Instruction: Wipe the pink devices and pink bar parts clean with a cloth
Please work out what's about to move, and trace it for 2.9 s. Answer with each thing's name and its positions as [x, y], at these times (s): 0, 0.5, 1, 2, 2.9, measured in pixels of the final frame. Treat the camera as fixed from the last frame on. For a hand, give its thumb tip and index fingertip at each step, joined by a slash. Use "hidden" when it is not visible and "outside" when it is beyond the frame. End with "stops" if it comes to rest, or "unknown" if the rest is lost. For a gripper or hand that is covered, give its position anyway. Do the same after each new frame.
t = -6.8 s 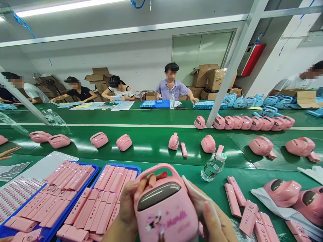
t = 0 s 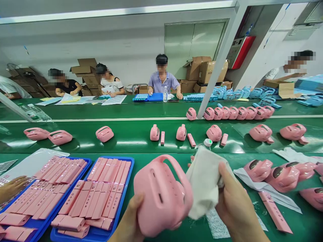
white wiping cloth: [204, 180] [163, 199] [169, 194] [194, 159] [199, 161]
pink speaker with handle: [161, 196] [154, 186] [155, 181] [172, 187] [174, 188]
left hand: [146, 189]/[164, 186] [148, 191]/[164, 178] [155, 183]/[169, 183] [169, 192]/[166, 166] [169, 199]/[168, 165]
right hand: [216, 163]/[203, 157] [165, 213]/[165, 183] [170, 205]/[160, 187] [187, 151]/[176, 159] [188, 152]/[178, 159]

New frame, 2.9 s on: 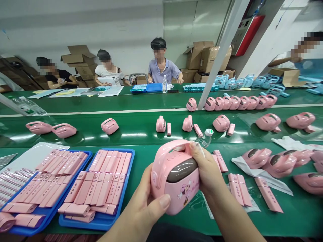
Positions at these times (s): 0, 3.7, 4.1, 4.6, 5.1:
white wiping cloth: [201, 151] [241, 138] [210, 135] [160, 154] [183, 158]
pink speaker with handle: [176, 178] [142, 164] [152, 162] [155, 169] [156, 165]
left hand: [171, 190]/[169, 155] [121, 159]/[146, 161] [141, 161]/[149, 156] [163, 174]/[156, 154] [160, 177]/[153, 154]
right hand: [190, 142]/[179, 149] [226, 136]/[232, 130] [208, 134]/[208, 131] [164, 166]/[154, 156] [183, 163]/[175, 153]

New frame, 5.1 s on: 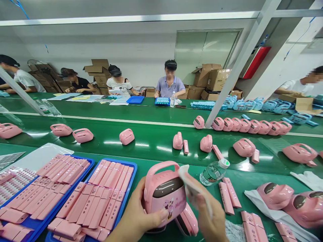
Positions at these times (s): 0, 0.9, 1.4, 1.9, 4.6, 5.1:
white wiping cloth: [194, 188] [170, 169] [157, 186] [186, 179] hidden [164, 154]
pink speaker with handle: [165, 194] [160, 182] [162, 182] [163, 182] [159, 141] [159, 141]
pink speaker with handle: [127, 136] [127, 136] [127, 136] [127, 136] [136, 148] [145, 162]
left hand: [169, 211]/[162, 178] [159, 175]/[161, 171] unknown
right hand: [194, 196]/[185, 180] [172, 176]/[165, 165] [155, 205]/[147, 189] [181, 179]/[174, 164] unknown

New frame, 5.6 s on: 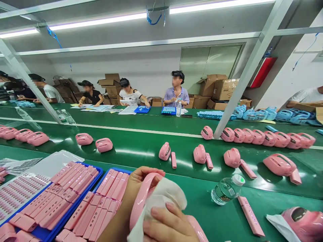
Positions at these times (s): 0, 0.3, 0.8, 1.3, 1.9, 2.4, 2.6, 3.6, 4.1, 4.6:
white wiping cloth: [161, 205] [163, 212] [196, 205] [218, 220] [212, 206] [192, 214] [211, 191] [213, 189] [203, 192] [175, 217]
pink speaker with handle: [152, 196] [146, 213] [163, 241] [185, 228] [184, 221] [178, 223] [185, 227] [181, 228] [175, 200] [177, 194]
right hand: [163, 231]/[153, 221] [170, 240]/[163, 222] [204, 228]/[179, 201] [211, 233]/[186, 191] [203, 218]/[201, 190] [200, 231]/[193, 210] [221, 192]/[204, 180] [212, 185]/[200, 174] [200, 203]/[192, 181] outside/[164, 222]

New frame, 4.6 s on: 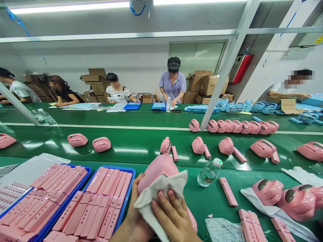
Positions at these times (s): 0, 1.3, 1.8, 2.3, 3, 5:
white wiping cloth: [159, 198] hidden hidden hidden [164, 171] [149, 188]
pink speaker with handle: [159, 178] [147, 171] [138, 142] [143, 146] stops
pink bar part: [229, 192] [229, 192] hidden hidden [151, 150] [151, 150]
left hand: [150, 174]/[170, 182] [146, 178]/[144, 165] [138, 143]/[135, 142] [136, 154]/[134, 151] [117, 180]/[115, 178] [151, 182]/[160, 185]
right hand: [160, 222]/[149, 204] [213, 181]/[217, 190] unknown

